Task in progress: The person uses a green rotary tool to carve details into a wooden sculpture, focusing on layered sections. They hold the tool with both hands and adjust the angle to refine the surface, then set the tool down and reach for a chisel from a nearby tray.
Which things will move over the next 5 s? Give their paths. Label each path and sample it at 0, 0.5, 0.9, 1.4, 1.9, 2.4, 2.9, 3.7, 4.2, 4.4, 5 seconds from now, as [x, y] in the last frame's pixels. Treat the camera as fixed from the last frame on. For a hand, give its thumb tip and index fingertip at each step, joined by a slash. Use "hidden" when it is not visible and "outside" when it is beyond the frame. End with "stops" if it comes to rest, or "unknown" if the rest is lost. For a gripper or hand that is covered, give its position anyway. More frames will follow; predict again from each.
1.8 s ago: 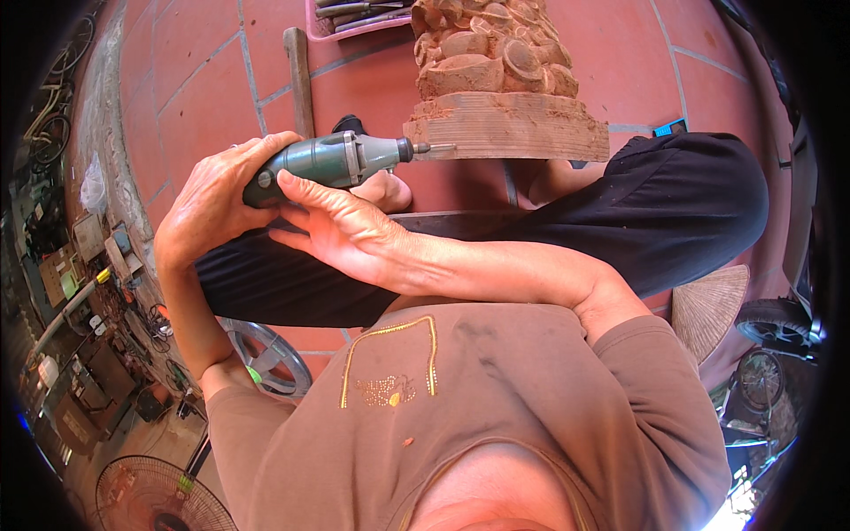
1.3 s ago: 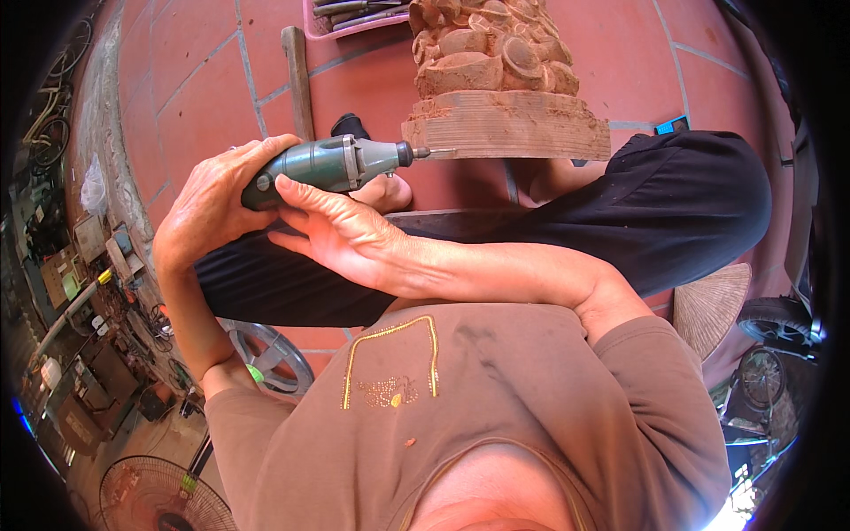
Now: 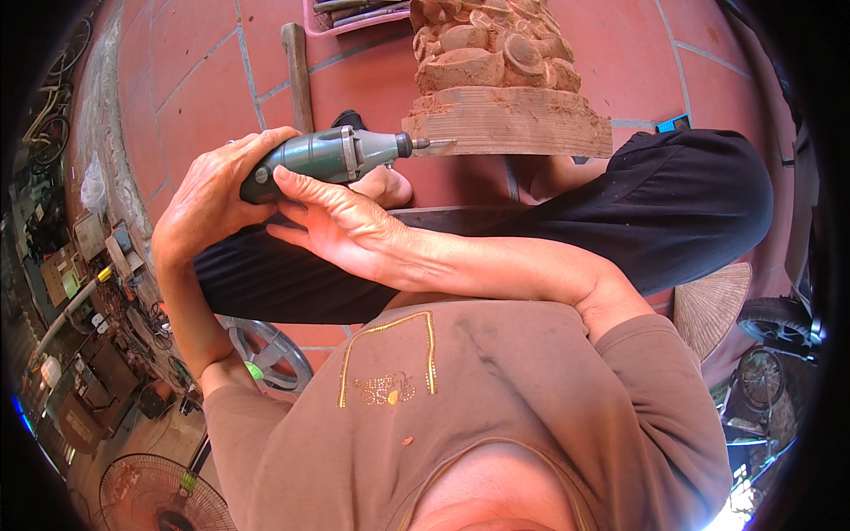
green rotary tool: [329, 155] [328, 151] [329, 151] [328, 148] [327, 144] [327, 141] [327, 138] [326, 132] [323, 139] [320, 151] [330, 163]
left hand: [268, 207]/[288, 134] [268, 202]/[291, 130] [270, 200]/[291, 130] [270, 199]/[289, 128] [269, 198]/[287, 127] [268, 193]/[290, 123] [267, 191]/[288, 121] [268, 186]/[288, 118] [266, 194]/[282, 121] [264, 204]/[283, 132] [270, 213]/[290, 141]

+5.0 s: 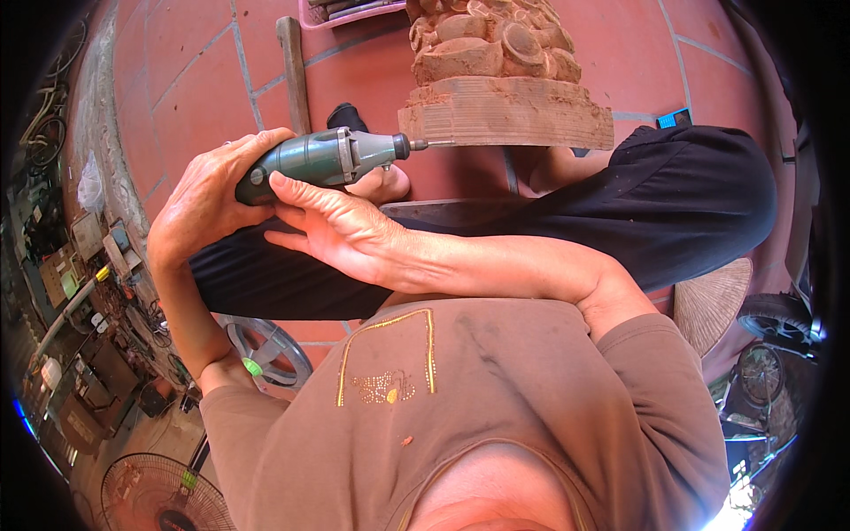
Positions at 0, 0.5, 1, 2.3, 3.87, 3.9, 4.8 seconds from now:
green rotary tool: [325, 157] [325, 156] [323, 151] [321, 133] [317, 154] [318, 152] [324, 163]
left hand: [264, 209]/[284, 135] [265, 205]/[287, 134] [265, 202]/[285, 130] [265, 189]/[282, 116] [261, 204]/[279, 131] [261, 204]/[280, 131] [276, 204]/[299, 137]
right hand: [276, 183]/[261, 174] [275, 182]/[262, 172] [274, 177]/[262, 168] [272, 160]/[259, 153] [267, 179]/[257, 169] [268, 180]/[258, 170] [279, 192]/[271, 179]

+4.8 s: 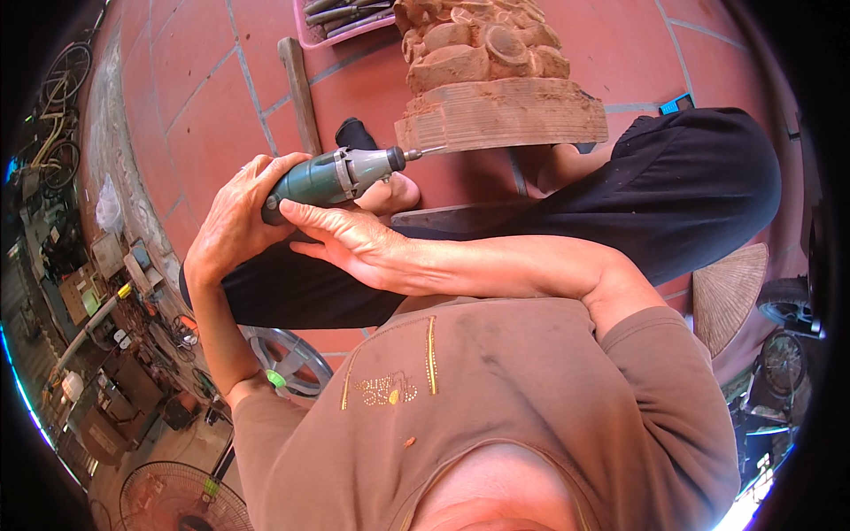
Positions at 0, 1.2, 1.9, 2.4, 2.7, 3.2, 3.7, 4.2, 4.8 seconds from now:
green rotary tool: [329, 178] [335, 177] [332, 174] [332, 169] [330, 166] [328, 159] [326, 154] [326, 152] [330, 164]
left hand: [287, 218]/[304, 154] [288, 224]/[304, 159] [289, 221]/[301, 156] [287, 214]/[301, 151] [287, 212]/[300, 150] [285, 208]/[297, 145] [282, 203]/[296, 139] [283, 202]/[295, 138] [287, 209]/[299, 148]
right hand: [288, 207]/[281, 195] [292, 205]/[282, 196] [288, 202]/[281, 192] [286, 198]/[280, 190] [286, 195]/[279, 188] [284, 190]/[278, 181] [283, 185]/[275, 178] [284, 185]/[276, 177] [285, 194]/[279, 186]

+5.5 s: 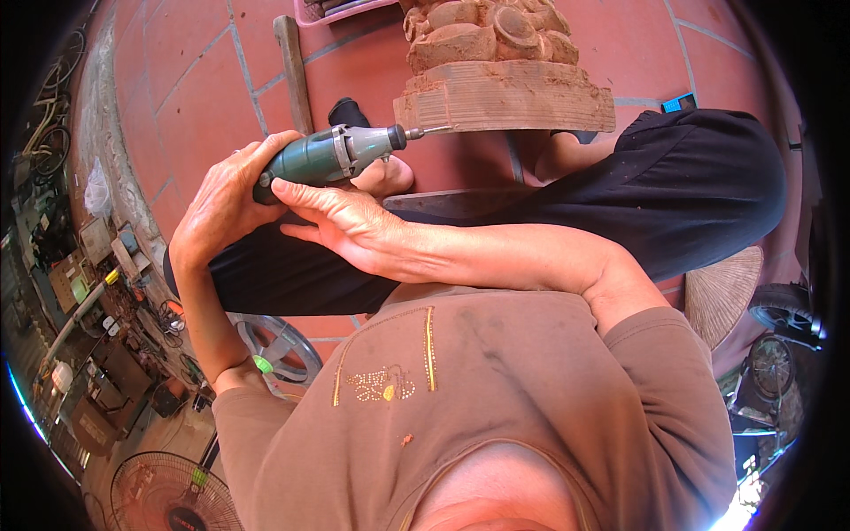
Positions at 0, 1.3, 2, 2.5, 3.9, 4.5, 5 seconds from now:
green rotary tool: [328, 155] [324, 146] [321, 133] [317, 124] [325, 150] [321, 149] [325, 159]
left hand: [280, 199]/[296, 137] [277, 192]/[292, 128] [273, 184]/[288, 118] [272, 179]/[283, 110] [279, 200]/[291, 131] [273, 195]/[285, 130] [279, 206]/[293, 142]
right hand: [279, 186]/[274, 175] [276, 175]/[267, 168] [272, 165]/[265, 157] [269, 159]/[262, 152] [277, 179]/[270, 173] [274, 180]/[265, 175] [293, 189]/[282, 185]

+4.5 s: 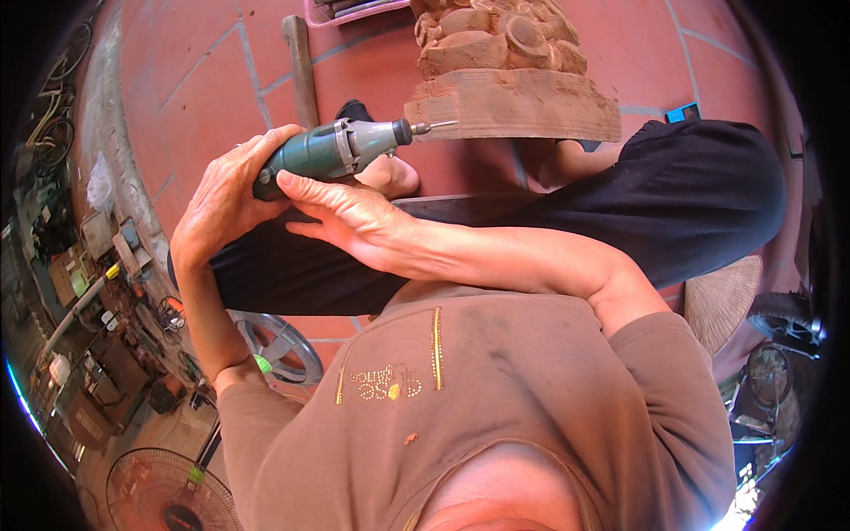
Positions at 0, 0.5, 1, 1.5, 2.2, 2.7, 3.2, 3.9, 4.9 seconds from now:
green rotary tool: [331, 150] [334, 161] [336, 161] [336, 163] [335, 156] [334, 149] [332, 142] [329, 132] [336, 156]
right hand: [284, 180]/[273, 175] [302, 190]/[290, 185] [308, 188]/[289, 187] [313, 186]/[285, 189] [309, 178]/[282, 184] unknown

